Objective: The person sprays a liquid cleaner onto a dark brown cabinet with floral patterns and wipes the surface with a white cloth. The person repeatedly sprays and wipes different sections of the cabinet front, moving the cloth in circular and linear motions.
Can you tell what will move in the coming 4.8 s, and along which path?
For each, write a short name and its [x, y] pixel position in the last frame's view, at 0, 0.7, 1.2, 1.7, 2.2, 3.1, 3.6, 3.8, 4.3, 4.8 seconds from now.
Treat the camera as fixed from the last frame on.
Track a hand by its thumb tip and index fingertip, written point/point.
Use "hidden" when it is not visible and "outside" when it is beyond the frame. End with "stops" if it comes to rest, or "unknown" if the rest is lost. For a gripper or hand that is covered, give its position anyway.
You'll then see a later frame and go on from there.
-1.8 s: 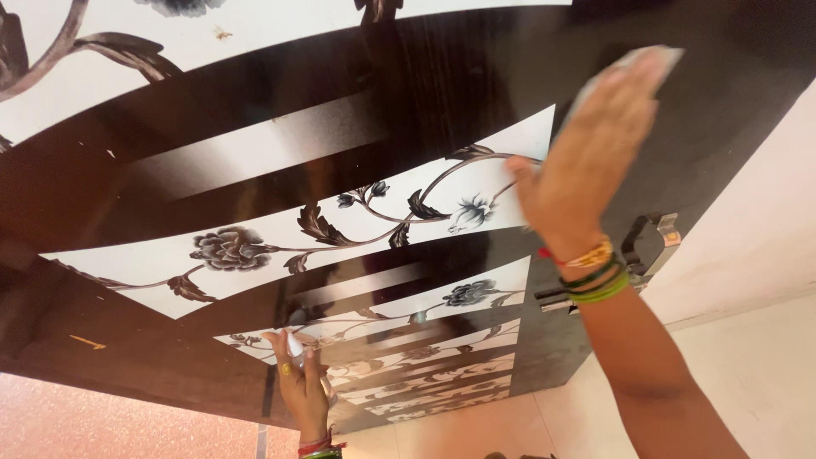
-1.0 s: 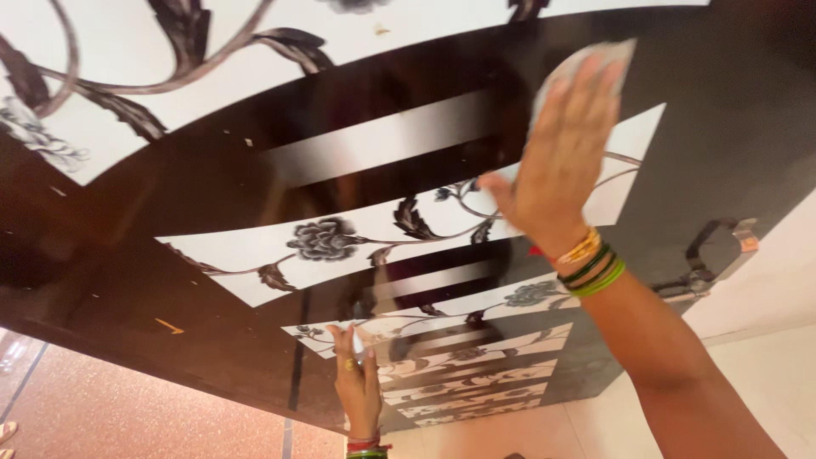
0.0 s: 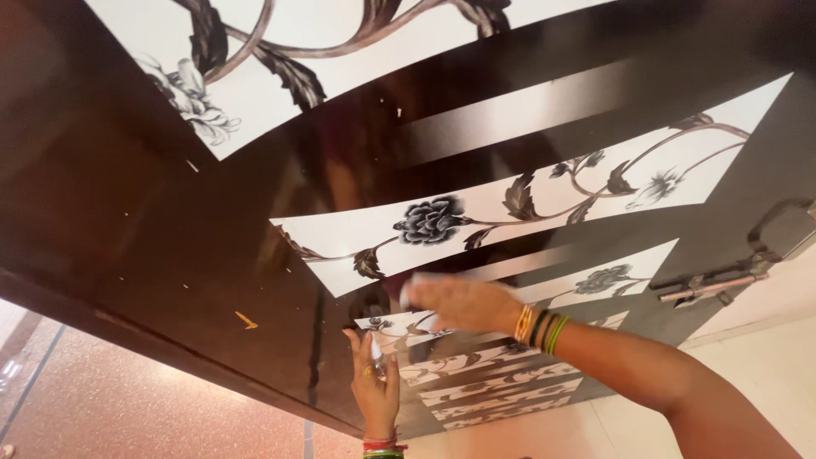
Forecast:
white cloth: [427, 288] [346, 267] [403, 231] [468, 319] [588, 171] [639, 235] [774, 141] [812, 186] [754, 233] [782, 184]
small clear spray bottle: [377, 357] [362, 369] [364, 363] [377, 356] [441, 342] [487, 337] stops
left hand: [391, 355]/[368, 332] [375, 363]/[353, 341] [377, 359]/[355, 337] [392, 350]/[369, 328] [448, 335]/[432, 312] [495, 327]/[476, 305] [502, 330]/[481, 307] stops
right hand: [432, 330]/[412, 284] [342, 306]/[316, 264] [401, 283]/[390, 227] [466, 348]/[439, 322] [545, 245]/[570, 184] [610, 271]/[634, 221] [681, 206]/[745, 148] [741, 212]/outside [735, 227]/[777, 219] [731, 228]/[793, 172]

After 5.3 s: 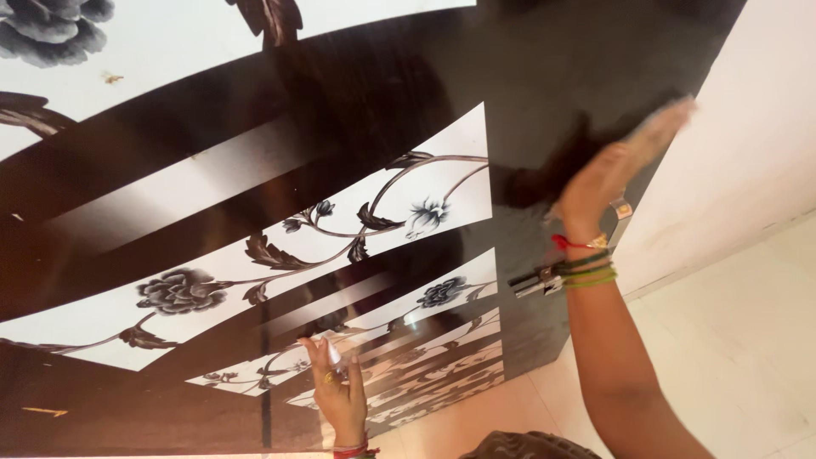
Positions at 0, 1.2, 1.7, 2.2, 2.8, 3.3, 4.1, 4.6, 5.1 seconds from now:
white cloth: [644, 138] [402, 280] [421, 93] [324, 279] [84, 251] outside [485, 94] [596, 150] [633, 102]
small clear spray bottle: [338, 362] [312, 382] [310, 393] [252, 411] [207, 431] [190, 436] [240, 409] [272, 399] [275, 395]
left hand: [352, 355]/[321, 337] [327, 376]/[295, 355] [323, 386]/[293, 365] [269, 405]/[232, 386] [221, 421]/[187, 406] [207, 428]/[173, 415] [258, 399]/[220, 384] [290, 386]/[249, 373] [289, 387]/[250, 375]
right hand: [614, 154]/[668, 115] [378, 321]/[352, 273] [357, 175]/[412, 84] [308, 325]/[287, 271] [77, 328]/[47, 244] [15, 417]/outside [463, 97]/[531, 32] [647, 96]/[698, 81] [661, 59]/[725, 35]

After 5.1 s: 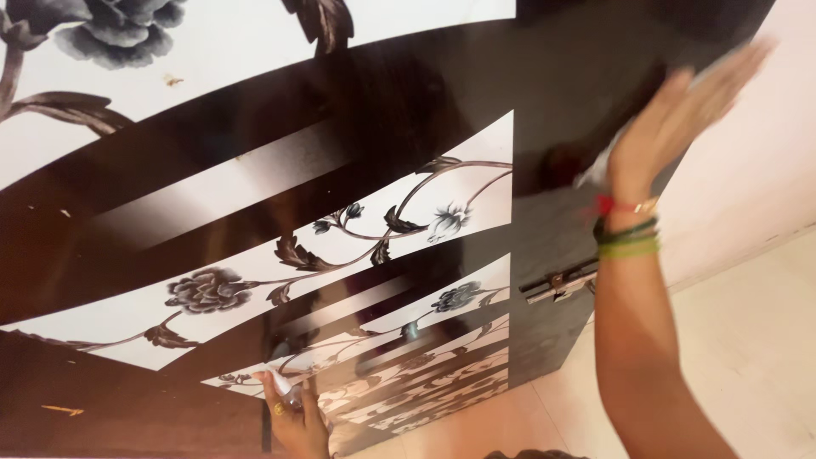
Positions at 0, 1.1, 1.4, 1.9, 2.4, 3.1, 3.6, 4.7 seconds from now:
white cloth: [657, 117] [379, 278] [342, 304] [350, 307] [314, 307] [121, 316] [58, 310] [79, 418]
small clear spray bottle: [291, 394] [293, 403] [338, 396] [358, 352] [419, 304] [432, 282] [436, 273] [378, 290]
left hand: [305, 386]/[267, 374] [308, 395]/[266, 383] [344, 389]/[288, 373] [363, 343]/[306, 329] [370, 308]/[334, 291] [191, 300]/[113, 294] [163, 282]/[68, 279] [134, 382]/[78, 408]
right hand: [686, 76]/[748, 56] [363, 314]/[365, 265] [360, 326]/[333, 305] [378, 362]/[366, 320] [412, 324]/[412, 290] [412, 287]/[422, 270] [416, 278]/[434, 258] [361, 286]/[380, 242]

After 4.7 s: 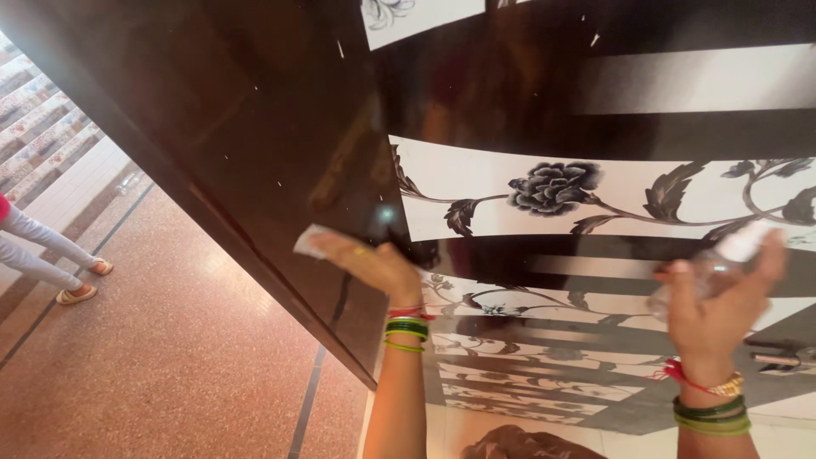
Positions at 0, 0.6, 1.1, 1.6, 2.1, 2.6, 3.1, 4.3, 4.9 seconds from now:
white cloth: [329, 245] [350, 253] [335, 202] [277, 180] [606, 149] [274, 65] [356, 310] [366, 282] [497, 249]
small clear spray bottle: [708, 274] [614, 275] [616, 275] [611, 276] [622, 281] [624, 289] [625, 280] [746, 290] [742, 312]
left hand: [384, 237]/[326, 235] [419, 266]/[359, 244] [419, 226]/[344, 201] [325, 173]/[258, 162] [637, 201]/[650, 130] [387, 110]/[297, 63] [330, 299]/[310, 306] [393, 282]/[351, 284] [549, 261]/[505, 238]
right hand: [679, 260]/[757, 226] [595, 277]/[639, 224] [595, 281]/[637, 231] [591, 282]/[632, 230] [604, 288]/[662, 236] [608, 295]/[657, 246] [610, 288]/[654, 240] [723, 294]/[806, 244] [709, 315]/[781, 268]

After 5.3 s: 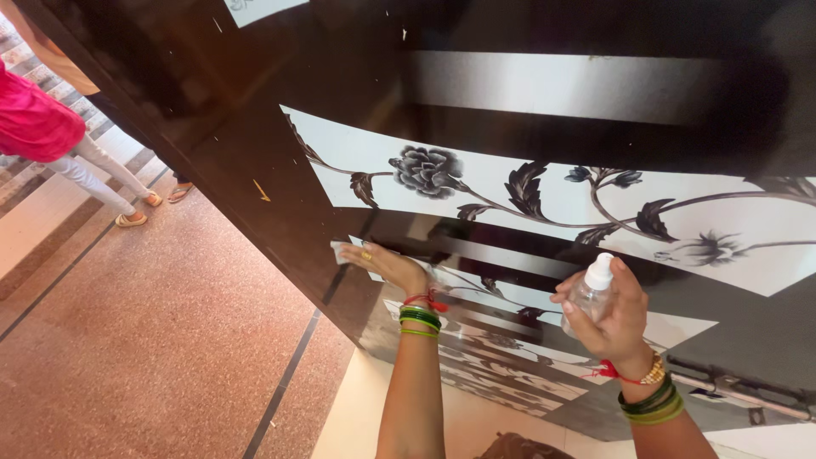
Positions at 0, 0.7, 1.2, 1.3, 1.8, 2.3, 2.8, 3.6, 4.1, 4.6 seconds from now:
white cloth: [360, 255] [284, 218] [308, 237] [266, 191] [402, 108] [395, 176] [560, 124] [414, 68] [596, 288] [378, 262]
small clear spray bottle: [588, 297] [587, 277] [600, 273] [600, 274] [597, 270] [593, 286] [731, 328] [730, 345] [744, 353] [728, 346]
left hand: [367, 245]/[340, 245] [290, 212]/[271, 215] [335, 206]/[303, 223] [290, 168]/[260, 179] [463, 161]/[428, 99] [454, 206]/[420, 152] [607, 200]/[588, 122] [534, 139]/[455, 68] [629, 326]/[640, 285] [388, 253]/[361, 252]
right hand: [570, 299]/[613, 257] [573, 279]/[623, 240] [589, 274]/[647, 230] [590, 273]/[647, 230] [585, 271]/[638, 228] [581, 287]/[633, 240] [714, 320]/outside [711, 339]/outside [718, 348]/outside [710, 340]/[815, 321]

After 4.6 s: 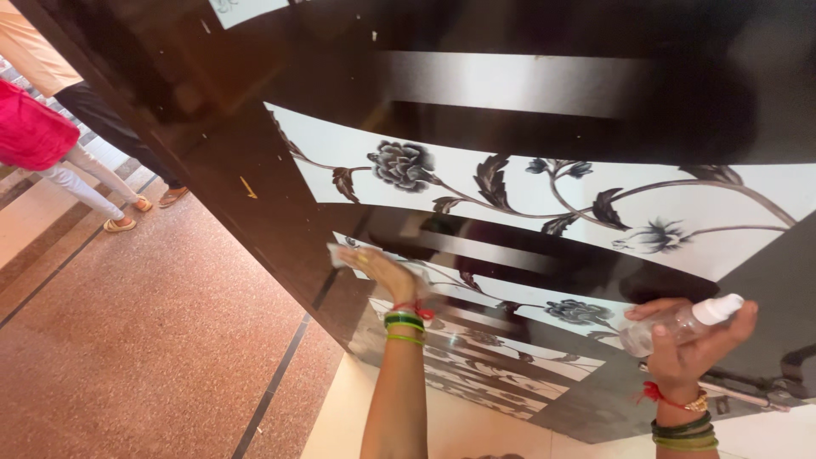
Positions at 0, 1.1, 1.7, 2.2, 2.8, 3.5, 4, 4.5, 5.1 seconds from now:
white cloth: [357, 258] [281, 183] [275, 224] [95, 12] [364, 180] [455, 184] [391, 61] [555, 264] [710, 265]
small clear spray bottle: [673, 328] [637, 310] [606, 300] [607, 307] [605, 309] [614, 308] [709, 364] [688, 393] [703, 398]
left hand: [366, 249]/[341, 248] [328, 203]/[288, 182] [277, 209]/[260, 211] [175, 39]/outside [421, 212]/[377, 157] [517, 228]/[489, 158] [499, 131]/[426, 61] [594, 310]/[597, 244] [723, 337]/[800, 261]
right hand: [659, 324]/[745, 302] [639, 297]/[653, 293] [631, 290]/[615, 283] [623, 289]/[615, 285] [623, 298]/[620, 295] [609, 303]/[677, 285] [687, 354]/[761, 347] [665, 386]/[720, 376] [681, 390]/[735, 378]

